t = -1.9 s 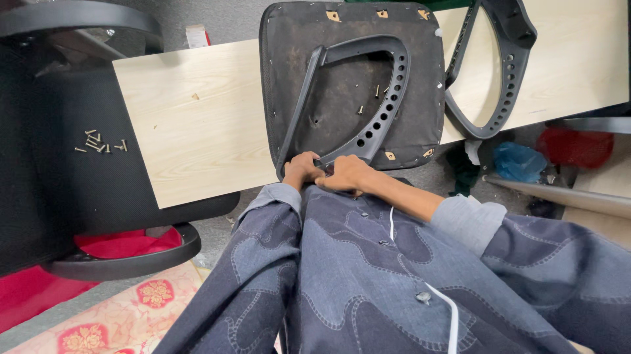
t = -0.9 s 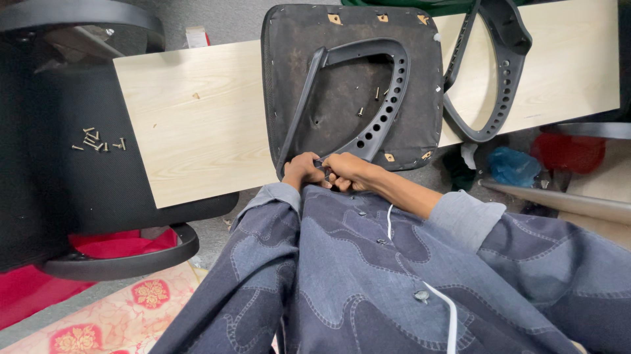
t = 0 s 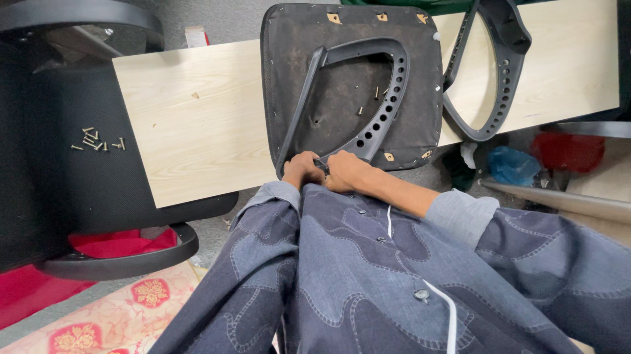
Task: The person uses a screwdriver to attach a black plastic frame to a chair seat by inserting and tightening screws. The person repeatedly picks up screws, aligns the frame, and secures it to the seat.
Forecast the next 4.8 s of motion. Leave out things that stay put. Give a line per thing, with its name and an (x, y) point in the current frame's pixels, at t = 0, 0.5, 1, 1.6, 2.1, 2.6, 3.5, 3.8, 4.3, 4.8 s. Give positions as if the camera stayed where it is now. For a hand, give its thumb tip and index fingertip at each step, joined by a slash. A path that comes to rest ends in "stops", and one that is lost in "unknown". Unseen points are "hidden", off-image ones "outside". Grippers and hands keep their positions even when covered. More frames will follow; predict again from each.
red and black screwdriver: (322, 166) (327, 165) (348, 126) (370, 119) (381, 119) (371, 117) (350, 139) (363, 134) (392, 124) (401, 123)
small metal screw: hidden hidden hidden hidden hidden (327, 104) (299, 117) (307, 110) (337, 97) (345, 92)
left hand: (323, 184)/(318, 161) (325, 186)/(313, 159) (308, 143)/(307, 145) (321, 103)/(313, 94) (315, 101)/(312, 102) (319, 101)/(320, 98) (294, 111)/(300, 116) (304, 104)/(309, 106) (334, 92)/(336, 94) (354, 98)/(354, 94)
right hand: (327, 180)/(339, 173) (330, 163)/(338, 172) (355, 132)/(361, 147) (380, 124)/(388, 143) (388, 122)/(396, 141) (385, 127)/(381, 127) (365, 151)/(361, 137) (377, 148)/(373, 131) (409, 139)/(403, 123) (418, 138)/(408, 128)

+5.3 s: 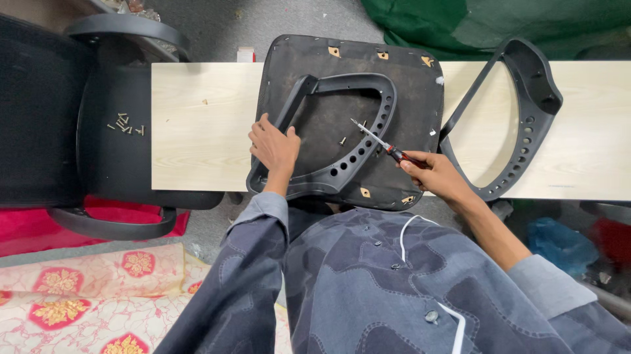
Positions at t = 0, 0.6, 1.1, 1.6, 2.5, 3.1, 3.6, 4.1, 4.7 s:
black plastic armrest frame: (368, 144) (364, 141) (372, 141) (385, 119) (393, 113) (373, 93) (342, 94) (338, 98) (342, 106)
red and black screwdriver: (391, 150) (390, 145) (392, 127) (392, 138) (398, 149) (389, 147) (377, 143) (372, 150) (352, 164)
small metal screw: (354, 121) (353, 116) (352, 100) (352, 109) (358, 122) (348, 122) (334, 119) (330, 133) (326, 162)
left hand: (291, 131)/(266, 118) (274, 147)/(263, 146) (286, 161)/(278, 164) (330, 180)/(318, 179) (325, 146)/(323, 157) (328, 160)/(329, 164) (364, 170)/(370, 170) (359, 174)/(370, 182) (325, 187)/(300, 171)
right hand: (403, 165)/(397, 162) (400, 158)/(395, 154) (403, 141)/(400, 132) (403, 153)/(398, 143) (407, 163)/(405, 154) (401, 160)/(395, 152) (390, 155)/(384, 147) (384, 160)/(381, 151) (359, 168)/(362, 161)

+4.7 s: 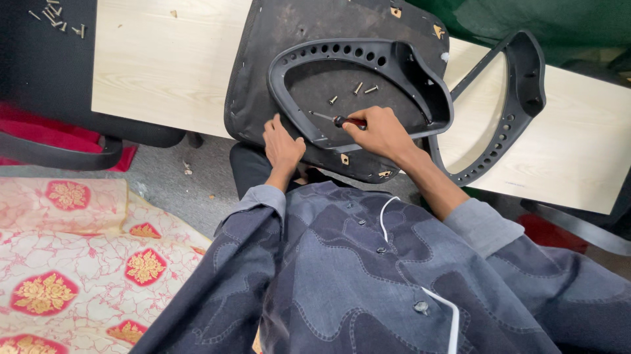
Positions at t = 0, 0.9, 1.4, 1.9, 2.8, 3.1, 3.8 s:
black plastic armrest frame: (341, 49) (347, 48) (346, 47) (347, 48) (351, 49) (354, 44) (371, 57)
red and black screwdriver: (340, 121) (329, 119) (327, 121) (329, 126) (333, 120) (331, 113) (334, 110)
left hand: (302, 140)/(278, 116) (299, 129)/(273, 112) (295, 118)/(296, 119) (316, 112)/(325, 113) (318, 107)/(325, 111) (320, 101)/(324, 107) (332, 118)/(331, 105)
right hand: (347, 127)/(351, 119) (336, 123)/(338, 117) (337, 119)/(331, 128) (334, 105)/(323, 130) (326, 128)/(332, 109) (330, 123)/(345, 120) (323, 108)/(348, 114)

